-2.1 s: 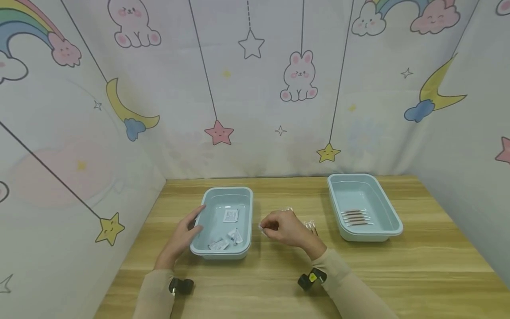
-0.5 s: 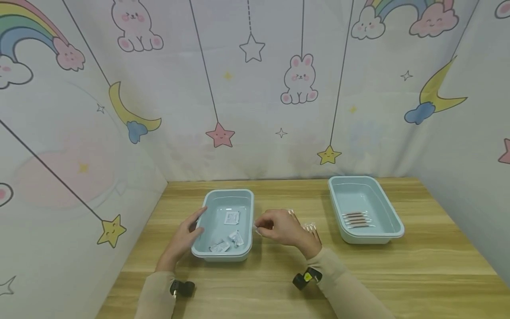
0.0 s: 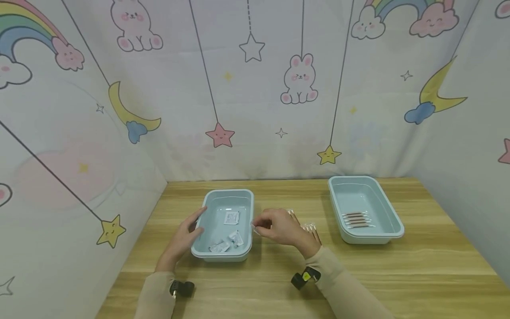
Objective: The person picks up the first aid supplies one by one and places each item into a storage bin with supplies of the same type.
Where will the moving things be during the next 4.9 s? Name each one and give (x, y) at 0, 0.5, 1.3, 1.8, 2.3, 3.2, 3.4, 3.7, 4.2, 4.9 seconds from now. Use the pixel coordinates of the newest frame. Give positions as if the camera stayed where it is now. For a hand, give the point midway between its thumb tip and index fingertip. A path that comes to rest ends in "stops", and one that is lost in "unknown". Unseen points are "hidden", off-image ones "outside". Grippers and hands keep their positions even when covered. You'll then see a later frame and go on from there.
small white wipe packet: (254, 229) (251, 227) (248, 226) (246, 226) (243, 226) (239, 227) (238, 227) (237, 227) (235, 228) (235, 233)
right hand: (250, 227) (247, 226) (244, 225) (242, 225) (240, 226) (237, 227) (236, 228) stops

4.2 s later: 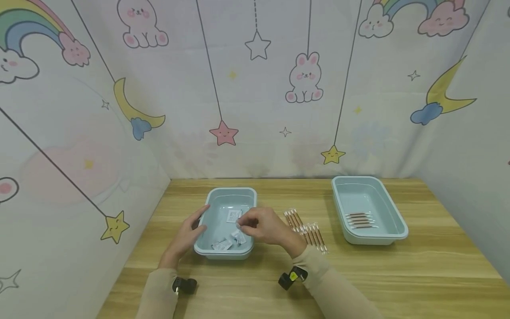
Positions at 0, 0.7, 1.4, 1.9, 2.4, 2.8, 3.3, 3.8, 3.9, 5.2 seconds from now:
right hand: (236, 226) (236, 227) (242, 225) (250, 217) (255, 212) (261, 208) (274, 200) (287, 194) (290, 192) (318, 182)

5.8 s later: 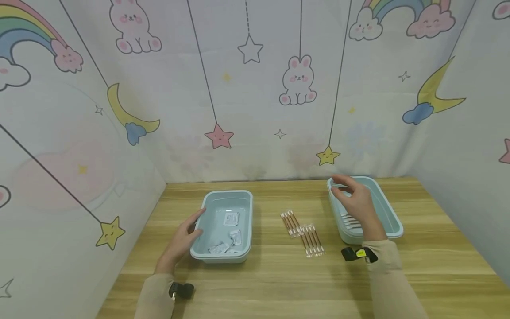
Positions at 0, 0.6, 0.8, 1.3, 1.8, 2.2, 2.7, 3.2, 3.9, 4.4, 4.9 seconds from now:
right hand: (327, 182) (342, 181) (347, 181) (358, 182) (368, 187) (371, 188) (375, 191) (373, 197) stops

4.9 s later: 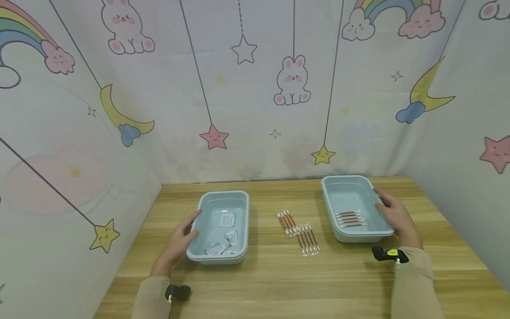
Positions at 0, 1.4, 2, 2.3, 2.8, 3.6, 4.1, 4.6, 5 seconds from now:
left hand: (197, 219) (189, 211) (178, 205) (181, 205) (190, 207) (228, 209) (242, 206) (252, 205) (258, 205)

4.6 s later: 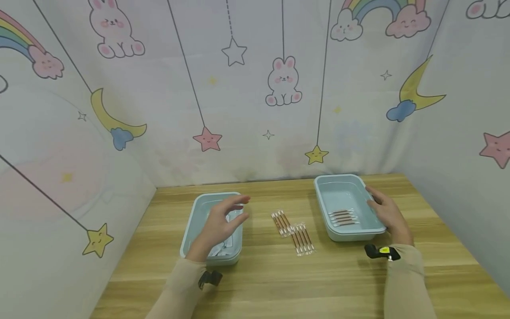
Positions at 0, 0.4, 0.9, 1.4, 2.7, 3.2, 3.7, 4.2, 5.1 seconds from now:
left hand: (245, 206) (251, 205) (257, 207) (269, 214) (291, 230) (296, 235) (299, 239) (299, 240) (295, 246)

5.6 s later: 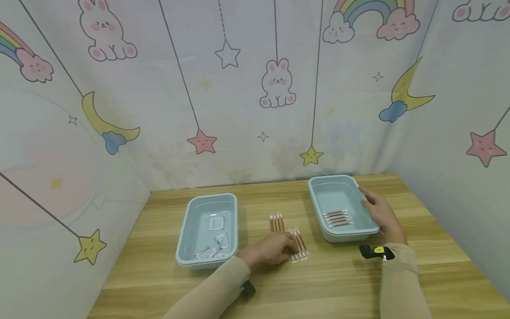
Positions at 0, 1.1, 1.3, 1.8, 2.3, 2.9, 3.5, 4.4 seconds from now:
clear pack of brown cotton swabs: (277, 223) (269, 231) (268, 230) (268, 230) (268, 230) hidden hidden hidden
left hand: (289, 253) (283, 257) (283, 257) (282, 256) (286, 250) (286, 244) (286, 241) (287, 238)

